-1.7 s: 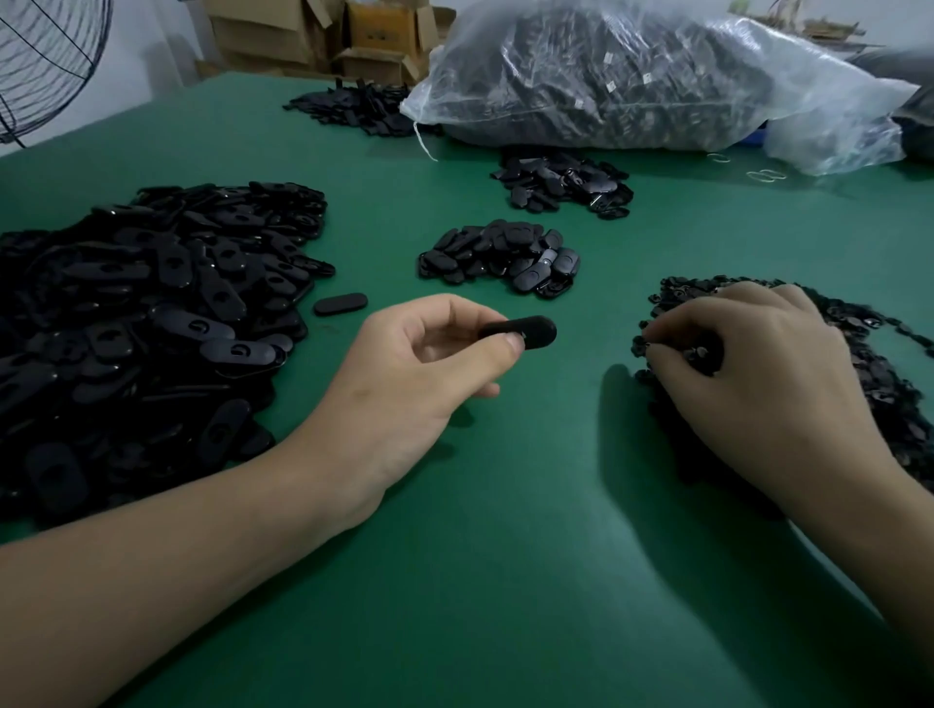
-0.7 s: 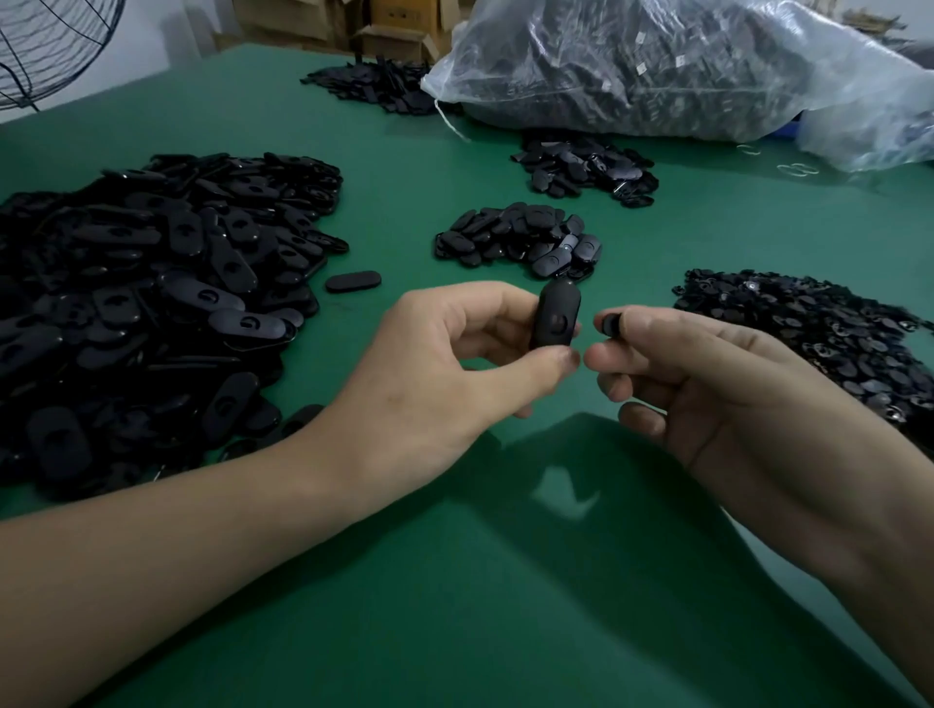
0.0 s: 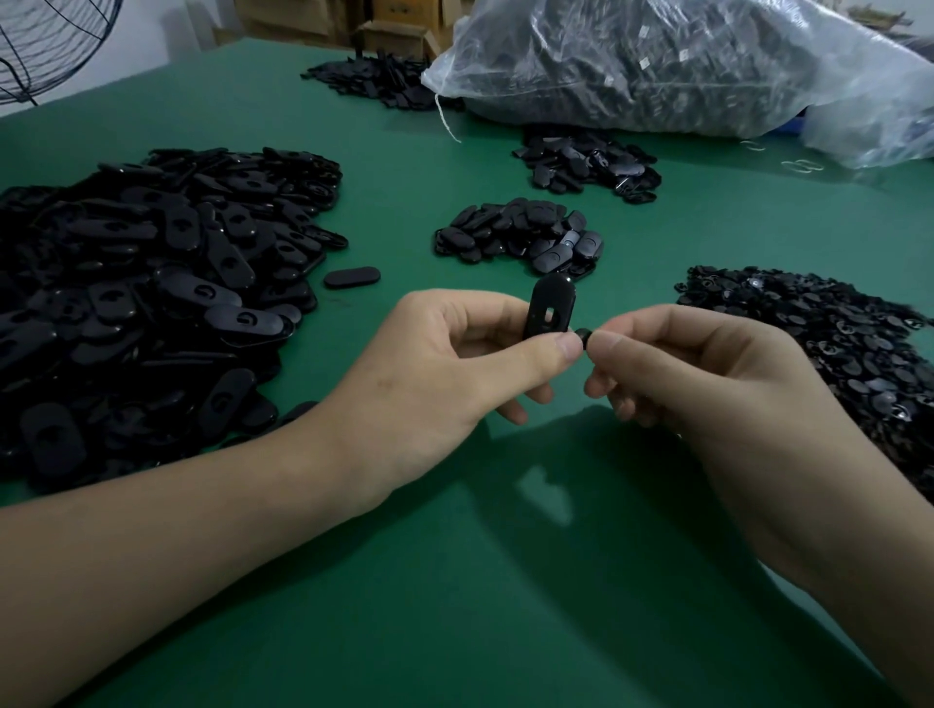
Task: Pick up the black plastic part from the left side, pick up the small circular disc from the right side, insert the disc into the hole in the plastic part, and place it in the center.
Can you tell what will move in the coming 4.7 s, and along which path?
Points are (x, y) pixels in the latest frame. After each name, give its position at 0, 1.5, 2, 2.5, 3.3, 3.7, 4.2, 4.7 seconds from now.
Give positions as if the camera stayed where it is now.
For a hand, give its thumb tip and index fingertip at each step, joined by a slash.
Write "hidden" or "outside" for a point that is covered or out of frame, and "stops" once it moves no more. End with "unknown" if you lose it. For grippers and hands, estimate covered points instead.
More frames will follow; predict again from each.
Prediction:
black oval plastic part: (549, 312) (568, 339) (570, 338) (576, 340) (580, 331) (581, 335) (587, 345) (583, 349)
left hand: (566, 355)/(572, 363) (586, 392)/(568, 372) (591, 390)/(576, 377) (558, 351)/(578, 364) (556, 350)/(583, 341) (554, 342)/(574, 341) (567, 326)/(560, 347) (564, 319)/(558, 340)
right hand: (606, 347)/(585, 356) (611, 339)/(590, 351) (598, 339)/(589, 348) (600, 346)/(603, 361) (587, 371)/(584, 355) (595, 372)/(595, 358) (589, 394)/(612, 363) (595, 385)/(623, 371)

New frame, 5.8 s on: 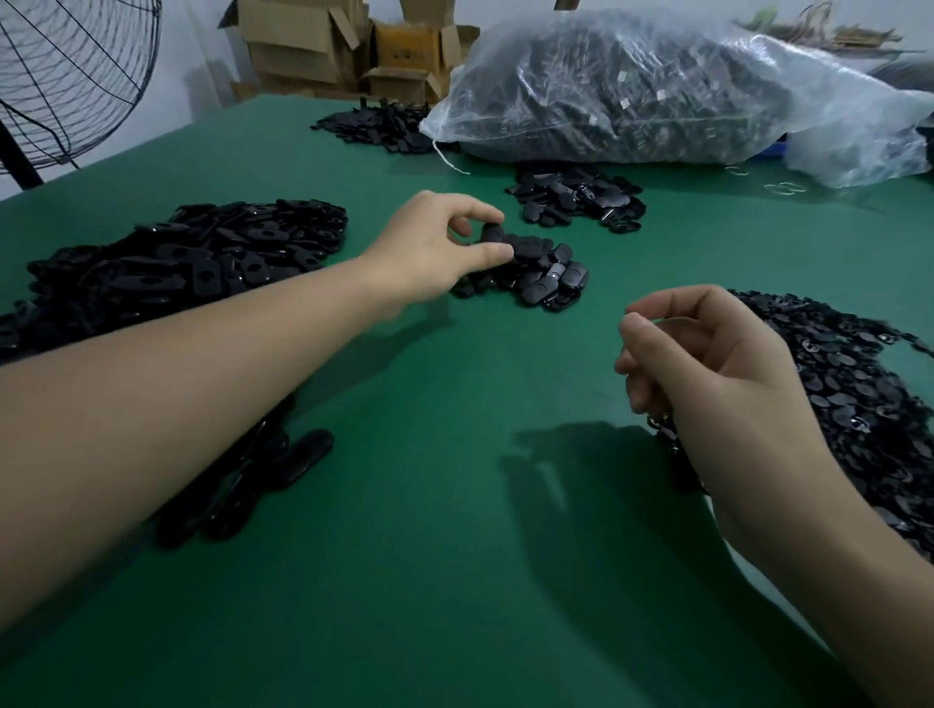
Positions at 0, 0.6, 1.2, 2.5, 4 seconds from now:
black oval plastic part: (332, 284) (332, 284) (335, 284) (518, 423) (496, 382)
left hand: (514, 250)/(507, 221) (425, 240)/(436, 243) (346, 285)/(348, 273) (520, 444)/(520, 421) (498, 365)/(527, 352)
right hand: (631, 317)/(630, 320) (649, 360)/(655, 338) (645, 369)/(650, 367) (616, 378)/(623, 363) (625, 384)/(613, 370)

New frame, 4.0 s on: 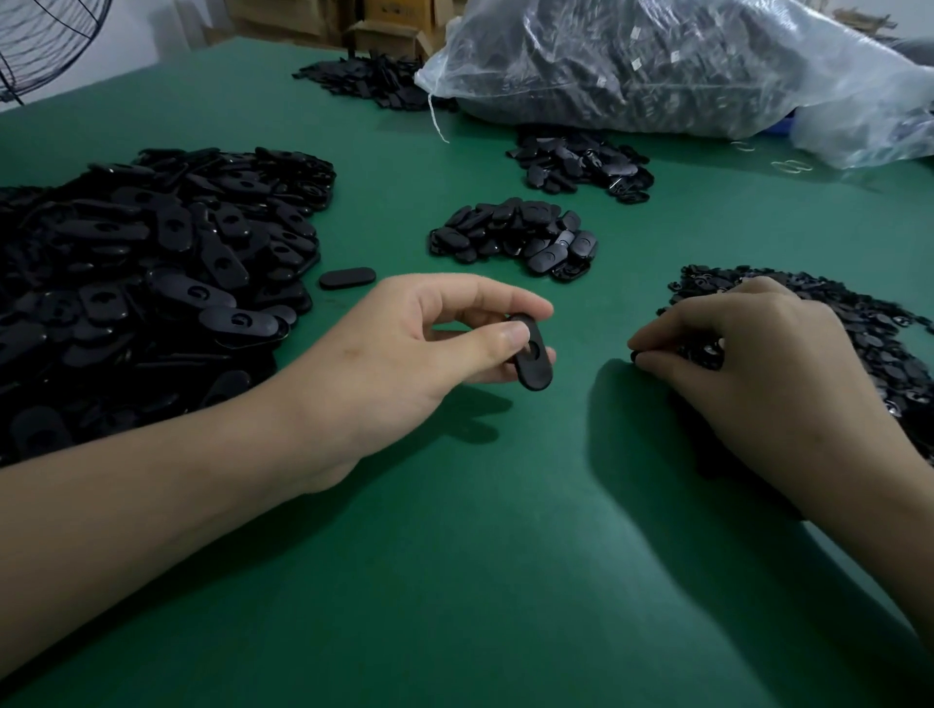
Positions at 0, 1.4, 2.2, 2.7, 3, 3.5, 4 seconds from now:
black oval plastic part: (530, 352) (517, 372) (553, 334) (557, 337) (555, 341) (552, 340) (546, 313)
small black disc: (636, 356) (596, 349) (587, 341) (576, 336) (570, 340) (556, 342) hidden
left hand: (512, 336)/(545, 322) (515, 369)/(547, 330) (547, 377)/(572, 286) (554, 380)/(558, 318) (556, 391)/(560, 331) (552, 384)/(561, 334) (541, 339)/(544, 308)
right hand: (642, 362)/(630, 346) (606, 357)/(589, 340) (624, 359)/(586, 332) (581, 347)/(581, 337) (576, 350)/(580, 350) (567, 359)/(560, 353) (568, 350)/(536, 329)

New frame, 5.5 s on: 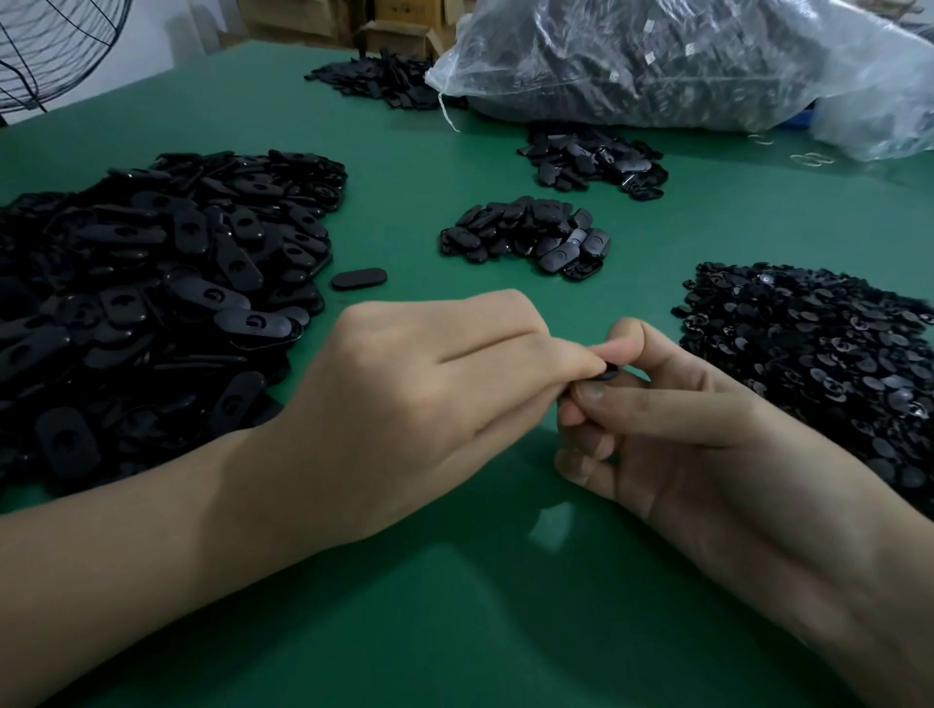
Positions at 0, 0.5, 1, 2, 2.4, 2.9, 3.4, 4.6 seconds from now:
black oval plastic part: (598, 372) (556, 353) (549, 307) hidden hidden hidden hidden hidden
black oval plastic part: hidden hidden hidden hidden hidden (317, 250) (548, 271) (563, 299)
small black disc: (597, 379) (597, 379) (597, 379) (597, 379) (594, 383) (586, 364) (586, 350) (636, 308)
right hand: (584, 418)/(613, 375) (567, 370)/(593, 378) (601, 332)/(587, 332) (596, 377)/(595, 362) (594, 386)/(596, 384) (590, 375)/(605, 381) (587, 358)/(588, 357) (656, 324)/(639, 305)

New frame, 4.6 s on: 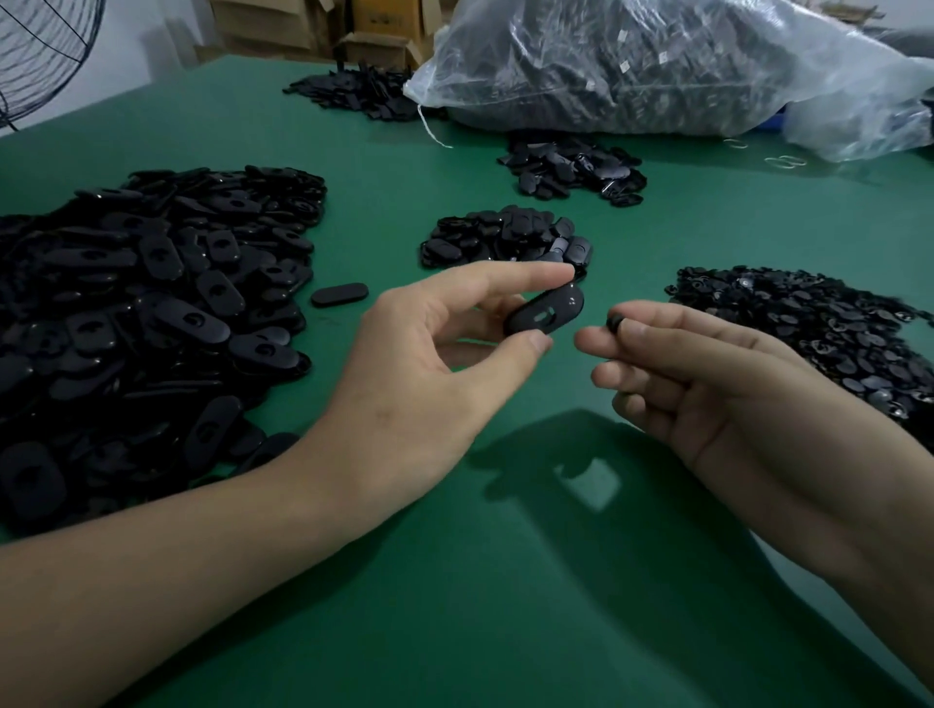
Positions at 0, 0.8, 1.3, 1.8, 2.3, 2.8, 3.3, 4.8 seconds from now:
black oval plastic part: (544, 312) (541, 341) (561, 336) (572, 342) (569, 337) (564, 323) (574, 338) (566, 339)
small black disc: (616, 321) (580, 351) (584, 344) (578, 350) hidden hidden hidden hidden
left hand: (539, 342)/(566, 277) (563, 370)/(575, 281) (554, 361)/(587, 286) (563, 375)/(577, 317) (556, 366)/(570, 317) (560, 342)/(562, 309) (564, 351)/(588, 322) (555, 350)/(580, 331)
right hand: (637, 336)/(619, 318) (605, 359)/(575, 348) (601, 353)/(586, 343) (592, 356)/(587, 357) (592, 349)/(583, 338) (596, 342)/(603, 310) (581, 376)/(579, 368) (599, 355)/(593, 368)

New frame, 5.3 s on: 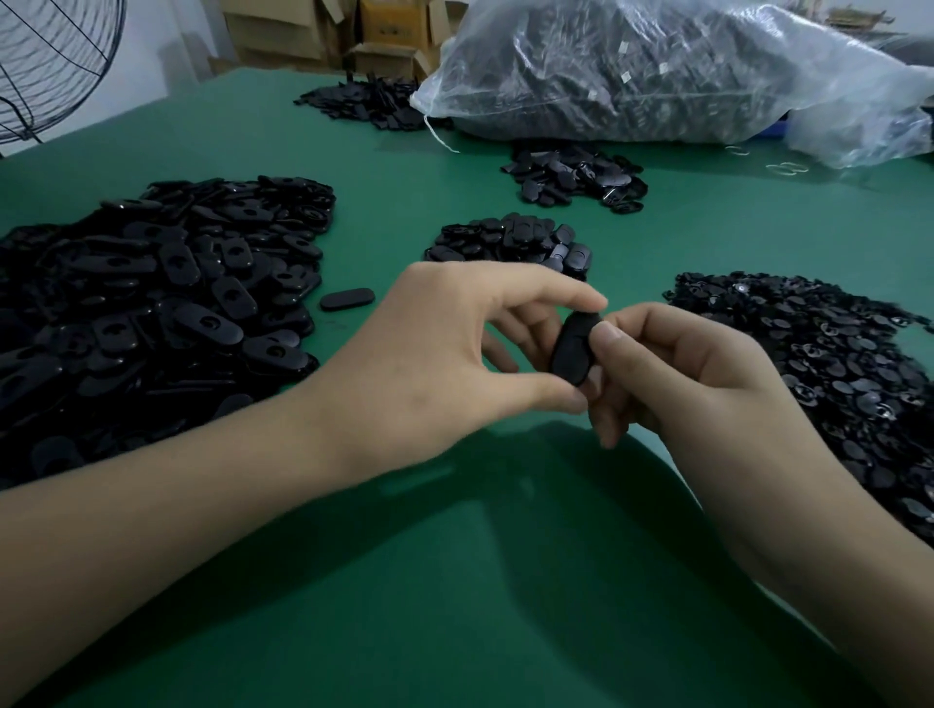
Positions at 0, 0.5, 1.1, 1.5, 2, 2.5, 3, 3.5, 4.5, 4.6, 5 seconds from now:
black oval plastic part: (575, 347) (506, 222) (487, 249) stops
black oval plastic part: hidden hidden hidden hidden (379, 186) (511, 356) (522, 366) (520, 382) (491, 394) (493, 398) (501, 403)
small black disc: hidden hidden hidden hidden hidden hidden (620, 334) (580, 353) (533, 375) (535, 376) (547, 360)
left hand: (587, 403)/(603, 305) (527, 239)/(513, 201) (376, 227)/(385, 223) (306, 259)/(328, 243) (384, 181)/(401, 166) (510, 342)/(529, 337) (518, 392)/(518, 350) (528, 393)/(539, 359) (519, 369)/(530, 382) (520, 376)/(529, 391) (529, 385)/(537, 386)
right hand: (600, 330)/(582, 365) (642, 319)/(623, 310) (647, 313)/(635, 298) (663, 317)/(645, 293) (687, 294)/(668, 296) (640, 367)/(648, 369) (633, 313)/(622, 339) (597, 345)/(560, 366) (539, 379)/(528, 391) (544, 373)/(531, 385) (551, 362)/(551, 377)

